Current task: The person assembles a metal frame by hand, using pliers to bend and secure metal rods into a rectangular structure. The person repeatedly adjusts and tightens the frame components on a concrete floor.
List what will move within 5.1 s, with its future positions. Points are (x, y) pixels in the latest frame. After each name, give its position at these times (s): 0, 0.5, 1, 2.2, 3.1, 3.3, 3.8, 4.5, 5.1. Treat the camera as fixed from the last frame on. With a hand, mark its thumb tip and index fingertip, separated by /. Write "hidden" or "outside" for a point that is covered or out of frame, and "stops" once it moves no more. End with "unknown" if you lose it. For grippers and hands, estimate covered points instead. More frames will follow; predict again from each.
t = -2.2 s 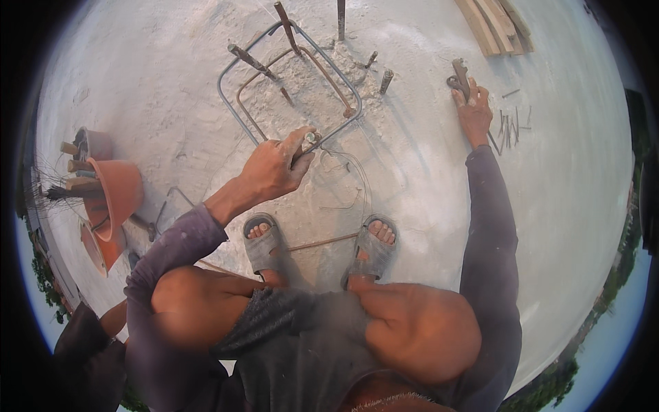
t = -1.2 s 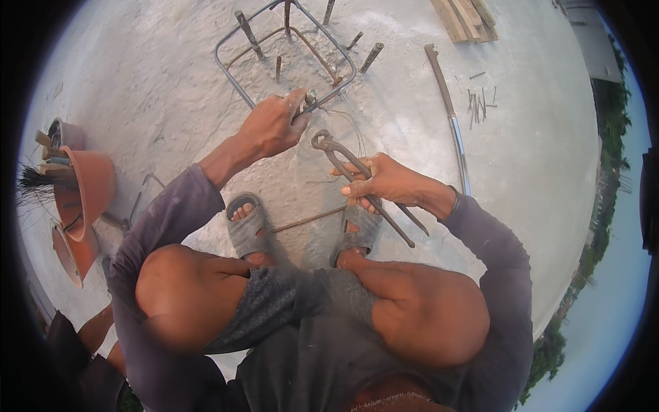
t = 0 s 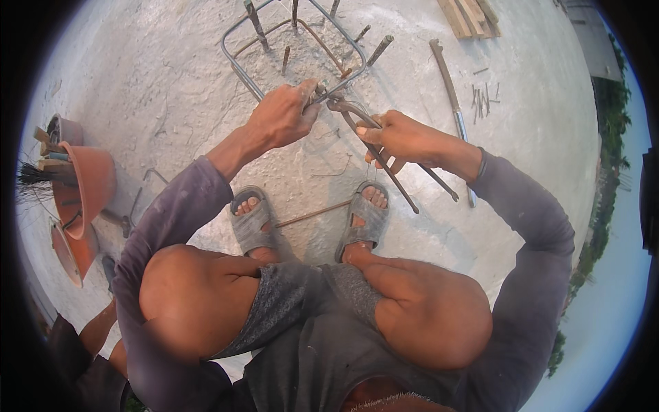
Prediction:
long steel pincer pliers: (379, 144) (380, 144) (367, 126) (382, 144) (598, 239) (602, 264) (535, 210) (447, 142) (381, 136)
right hand: (355, 127)/(364, 140) (358, 159)/(361, 131) (377, 154)/(393, 141) (403, 175)/(406, 142) (598, 222)/(603, 201) (610, 252)/(615, 224) (544, 239)/(535, 211) (447, 154)/(454, 146) (390, 149)/(388, 143)

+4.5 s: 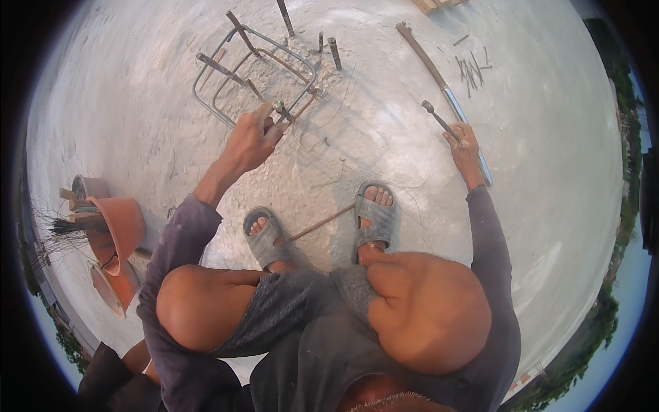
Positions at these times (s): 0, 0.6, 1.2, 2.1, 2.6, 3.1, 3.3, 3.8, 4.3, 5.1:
long steel pincer pliers: (443, 124) (362, 135) (340, 138) (339, 148) (300, 176) (329, 159) (334, 140) (331, 159) (338, 158) (337, 141)
left hand: (283, 124)/(274, 117) (284, 126)/(278, 116) (287, 125)/(284, 108) (284, 126)/(285, 111) (282, 126)/(283, 113) (279, 128)/(276, 115) (278, 129)/(276, 115) (278, 133)/(282, 103) stops
right hand: (446, 135)/(451, 126) (372, 146)/(373, 140) (354, 150)/(349, 146) (341, 173)/(344, 160) (283, 195)/(291, 198) (331, 194)/(343, 153) (352, 180)/(363, 143) (340, 199)/(346, 170) (365, 185)/(364, 183) (365, 166)/(364, 150)

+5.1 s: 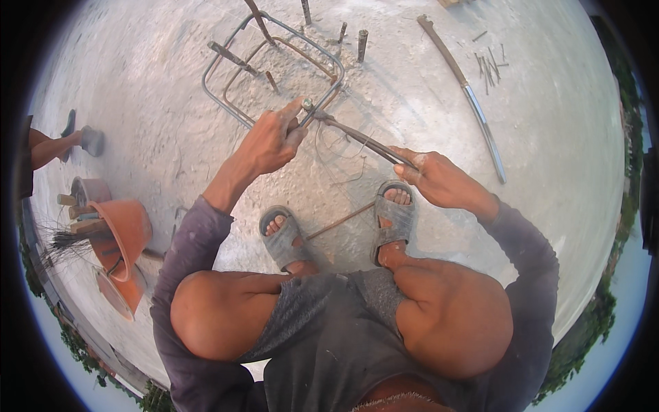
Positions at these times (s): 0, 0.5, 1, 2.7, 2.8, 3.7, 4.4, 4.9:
long steel pincer pliers: (366, 141) (363, 158) (364, 153) (371, 153) (373, 154) (376, 157) (371, 154) (370, 150)
left hand: (302, 132)/(303, 99) (302, 131)/(303, 98) (301, 128)/(300, 97) (342, 102)/(349, 126) (342, 101)/(348, 125) (338, 97)/(352, 122) (340, 105)/(356, 122) (341, 111)/(358, 120)
right hand: (397, 169)/(392, 150) (382, 208)/(370, 180) (382, 212)/(372, 185) (390, 199)/(404, 164) (391, 197)/(411, 155) (388, 208)/(407, 163) (389, 198)/(376, 190) (393, 190)/(386, 171)

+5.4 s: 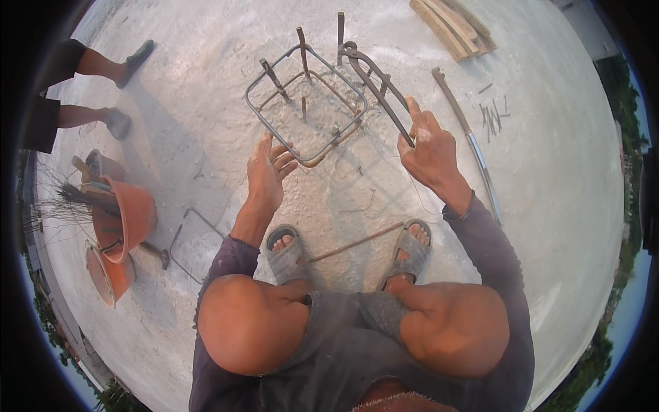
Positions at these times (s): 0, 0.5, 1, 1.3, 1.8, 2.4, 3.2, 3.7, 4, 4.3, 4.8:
long steel pincer pliers: (381, 91) (355, 50) (345, 61) (391, 56) (318, 208) (228, 194) stops
straight rusty rebar rod: hidden hidden hidden hidden (251, 295) (251, 295) (251, 295) (253, 296) (232, 339) (158, 275) (281, 128)
left hand: (263, 135)/(279, 140) (269, 126)/(284, 135) (267, 125)/(282, 135) (268, 128)/(283, 135) (170, 231)/(168, 225) (201, 295)/(198, 293) (319, 272)/(322, 277) (261, 294)/(264, 299) (240, 324)/(235, 320) (174, 260)/(168, 238) (289, 121)/(287, 118)
right hand: (404, 138)/(408, 100) (377, 94)/(385, 63) (372, 98)/(376, 67) (403, 87)/(406, 57) (360, 223)/(342, 198) (330, 220)/(318, 204) (348, 242)/(331, 238) (336, 252)/(326, 245) (341, 253)/(334, 245) (332, 253)/(324, 246) (352, 256)/(347, 249)

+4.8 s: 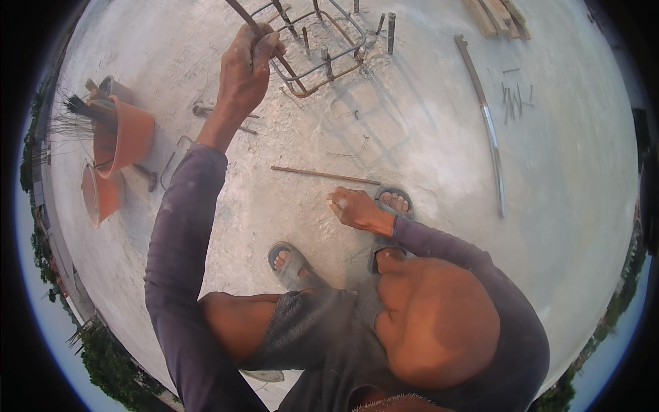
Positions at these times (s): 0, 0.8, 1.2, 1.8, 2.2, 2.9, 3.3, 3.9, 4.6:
straight rusty rebar rod: (263, 37) (272, 47) (272, 52) (274, 51) (274, 44) (248, 52) (253, 50) (266, 52) (274, 59)
wooden-handled hammer: (143, 173) (143, 173) (143, 173) (143, 173) (143, 173) (145, 173) (139, 179) (164, 247) (297, 213)
left hand: (274, 35)/(275, 35) (290, 66)/(287, 62) (288, 67)/(288, 64) (292, 68)/(290, 64) (302, 68)/(298, 60) (156, 186)/(147, 182) (157, 184)/(152, 179) (100, 227)/(116, 216) (262, 158)/(272, 170)
right hand: (333, 206)/(330, 199) (330, 196)/(328, 189) (329, 185)/(328, 177) (319, 111)/(319, 94) (247, 23)/(255, 16) (255, 27)/(261, 25) (255, 30)/(265, 31) (245, 32)/(266, 30) (245, 33)/(243, 24)

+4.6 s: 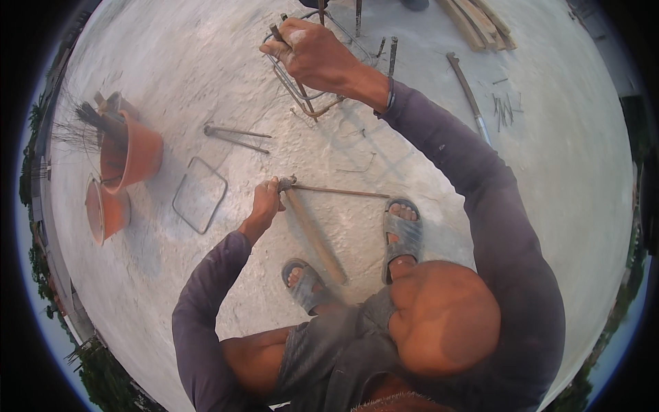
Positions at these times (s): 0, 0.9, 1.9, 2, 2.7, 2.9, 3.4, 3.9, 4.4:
straight rusty rebar rod: (297, 78) (296, 87) (300, 95) (302, 96) (296, 69) (295, 69) (296, 73) stops
wooden-handled hammer: (311, 229) (293, 233) (307, 234) (307, 228) (397, 104) (461, 58) (435, 57) (429, 76) (377, 26)
left hand: (274, 177)/(283, 188) (290, 65)/(291, 52) (295, 66)/(301, 61) (296, 67)/(302, 61) (297, 62)/(304, 69) stops
right hand: (269, 53)/(266, 45) (291, 50)/(295, 40) (309, 236)/(297, 204) (310, 229)/(309, 193) (418, 131)/(426, 110) (409, 8)/outside outside outside (391, 24)/(376, 2)

